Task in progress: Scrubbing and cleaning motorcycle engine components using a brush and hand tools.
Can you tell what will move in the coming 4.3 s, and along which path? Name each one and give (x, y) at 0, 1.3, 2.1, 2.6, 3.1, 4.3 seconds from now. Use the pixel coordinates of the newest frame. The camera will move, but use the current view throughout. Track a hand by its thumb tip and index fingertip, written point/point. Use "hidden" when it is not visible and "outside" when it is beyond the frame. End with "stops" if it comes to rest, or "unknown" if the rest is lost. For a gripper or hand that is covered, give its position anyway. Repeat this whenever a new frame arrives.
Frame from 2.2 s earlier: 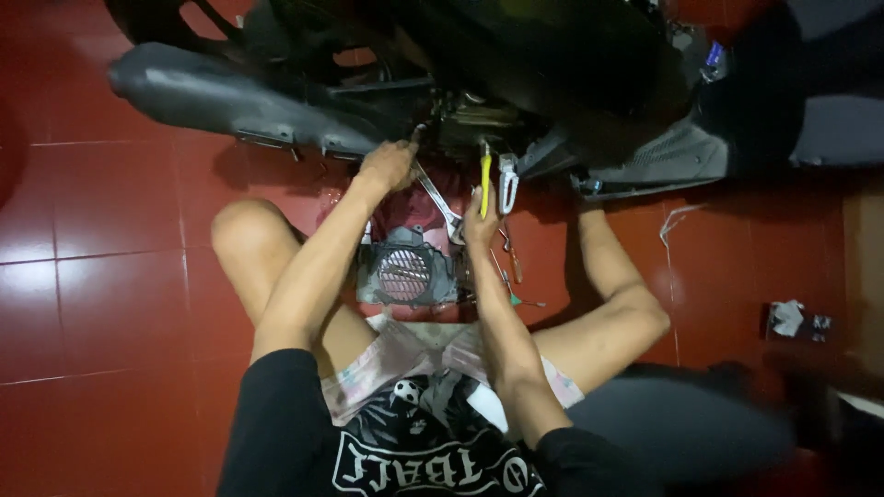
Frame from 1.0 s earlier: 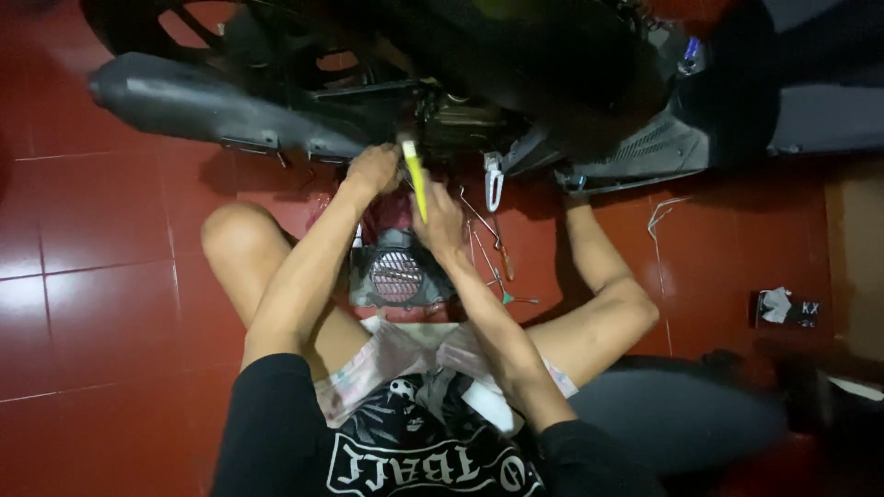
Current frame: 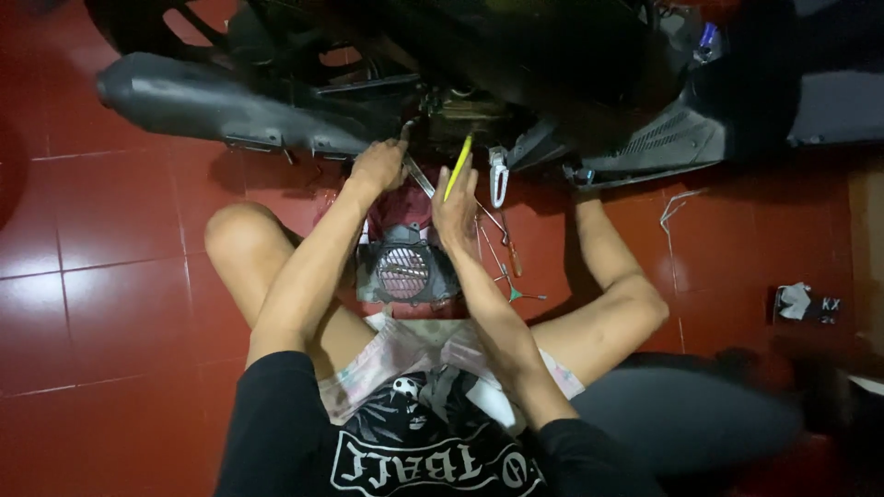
yellow-handled paintbrush: (461, 160) (417, 166) (430, 158) (440, 144) (437, 138) (432, 136)
left hand: (404, 169)/(402, 148) (403, 168)/(400, 148) (395, 165)/(397, 153) (402, 165)/(399, 145) (399, 161)/(397, 144) (399, 153)/(399, 130)
right hand: (443, 171)/(467, 152) (406, 183)/(414, 157) (423, 168)/(418, 151) (439, 163)/(432, 146) (436, 167)/(438, 144) (443, 172)/(427, 144)

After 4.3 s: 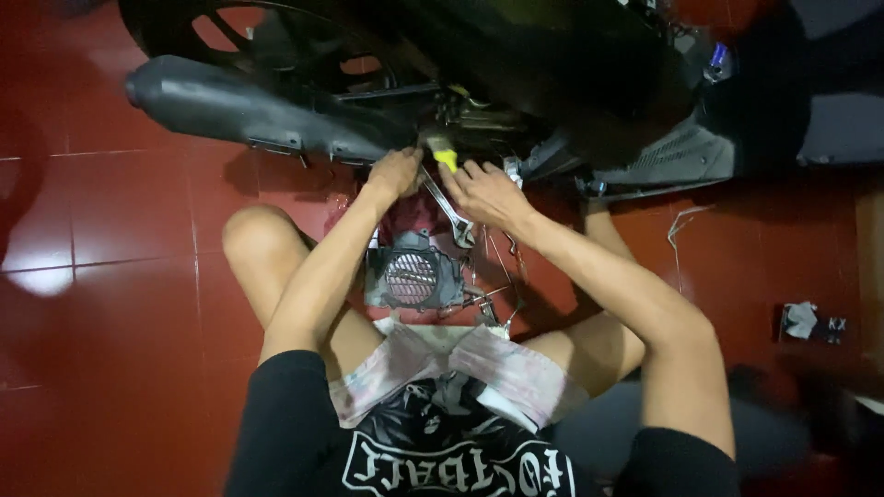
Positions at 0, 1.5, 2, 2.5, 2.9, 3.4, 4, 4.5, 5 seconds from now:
yellow-handled paintbrush: (447, 160) (523, 141) (476, 167) (437, 152) (503, 164) (494, 163) (468, 157) (436, 188) (475, 171)
left hand: (417, 179)/(417, 158) (418, 184)/(413, 168) (409, 188)/(408, 170) (411, 187)/(410, 166) (410, 185)/(409, 162) (413, 187)/(410, 164) (411, 190)/(408, 169) (404, 202)/(402, 178) (407, 197)/(405, 170)
right hand: (458, 194)/(443, 167) (525, 161)/(522, 167) (488, 158)/(489, 160) (442, 180)/(433, 174) (496, 197)/(496, 181) (482, 171)/(499, 145) (455, 167)/(469, 149) (430, 205)/(438, 187) (468, 186)/(476, 164)

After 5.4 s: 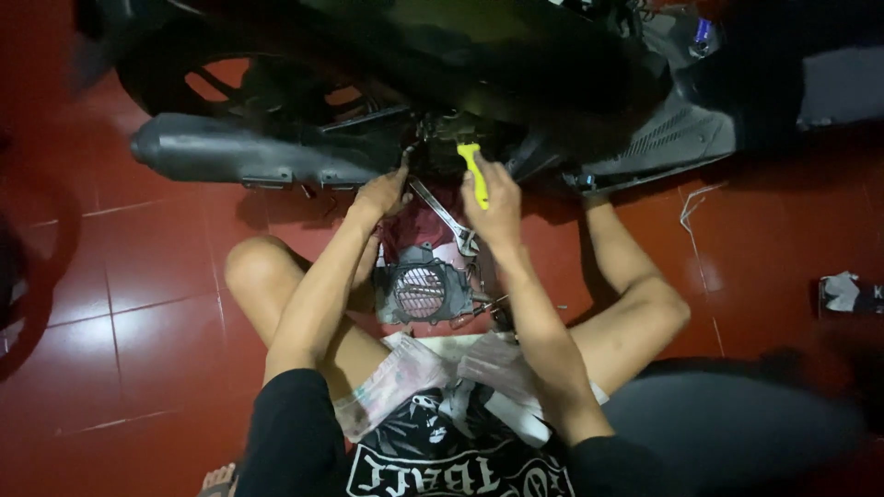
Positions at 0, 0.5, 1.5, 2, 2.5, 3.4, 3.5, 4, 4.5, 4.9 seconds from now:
yellow-handled paintbrush: (472, 163) (488, 162) (506, 159) (516, 149) (511, 156) (495, 161) (472, 179) (493, 162) (438, 160) (462, 161)
right hand: (467, 176)/(473, 154) (481, 173)/(488, 155) (499, 170)/(504, 154) (509, 149)/(518, 150) (516, 187)/(510, 170) (487, 164)/(496, 148) (465, 185)/(467, 168) (481, 170)/(494, 150) (433, 175)/(437, 150) (462, 175)/(465, 153)

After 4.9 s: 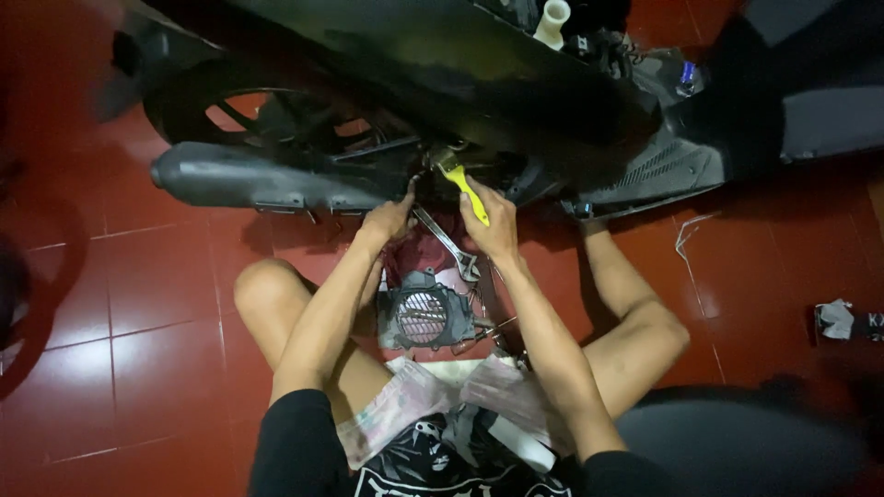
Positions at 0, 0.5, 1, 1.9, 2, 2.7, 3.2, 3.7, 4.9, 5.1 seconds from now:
yellow-handled paintbrush: (463, 186) (487, 195) (479, 189) (465, 202) (461, 213) (487, 210) (478, 194) (458, 191) (488, 178) (473, 187)
left hand: (415, 223)/(411, 201) (413, 223)/(410, 199) (413, 222)/(410, 197) (411, 211)/(405, 208) (403, 182)/(391, 187) (430, 171)/(419, 156) (429, 169)/(418, 163) (400, 190)/(388, 180) (404, 193)/(396, 178) (408, 195)/(401, 182)
right hand: (462, 199)/(465, 179) (479, 201)/(485, 190) (467, 197)/(476, 189) (459, 210)/(468, 202) (458, 223)/(463, 213) (488, 224)/(492, 207) (469, 199)/(481, 186) (451, 203)/(459, 188) (485, 194)/(490, 178) (482, 209)/(476, 199)

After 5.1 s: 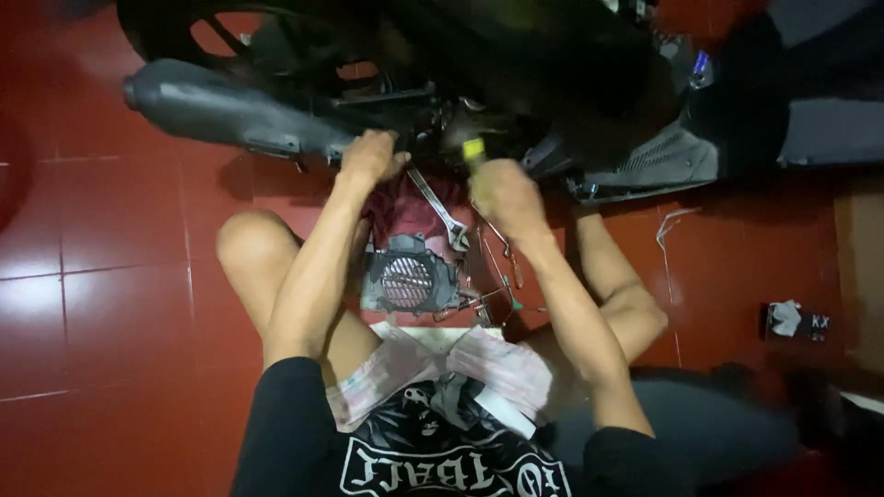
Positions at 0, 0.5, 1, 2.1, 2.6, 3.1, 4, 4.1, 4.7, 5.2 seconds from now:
yellow-handled paintbrush: (475, 157) (454, 166) (456, 147) (460, 160) (452, 169) (463, 165) (439, 165) (470, 159) (465, 167) (473, 162)
left hand: (401, 160)/(394, 144) (405, 163)/(397, 148) (404, 166)/(397, 152) (395, 164)/(391, 151) (395, 168)/(391, 153) (382, 158)/(381, 125) (394, 161)/(389, 112) stops
right hand: (482, 181)/(476, 170) (450, 186)/(452, 159) (450, 153)/(450, 145) (467, 165)/(458, 155) (444, 172)/(445, 170) (459, 174)/(460, 159) (442, 177)/(443, 160) (462, 178)/(464, 169) (459, 174)/(463, 164) (466, 175)/(469, 173)

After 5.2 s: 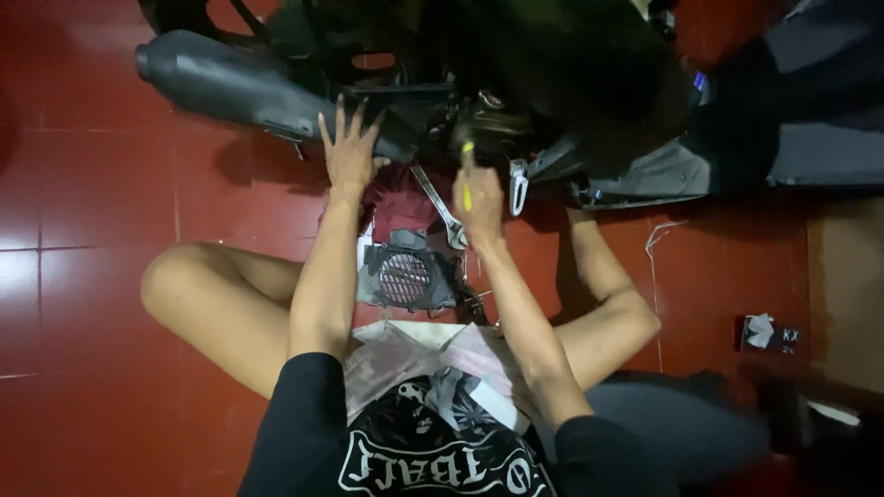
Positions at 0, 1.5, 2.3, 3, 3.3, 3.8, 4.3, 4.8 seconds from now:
yellow-handled paintbrush: (467, 163) (472, 164) (453, 145) (456, 139) (449, 141) (448, 128) (457, 151) (467, 125)
right hand: (461, 175)/(463, 173) (461, 174)/(463, 175) (447, 137)/(448, 143) (446, 144)/(455, 142) (448, 140)/(463, 135) (440, 137)/(443, 117) (442, 168)/(450, 153) (464, 145)/(462, 124)

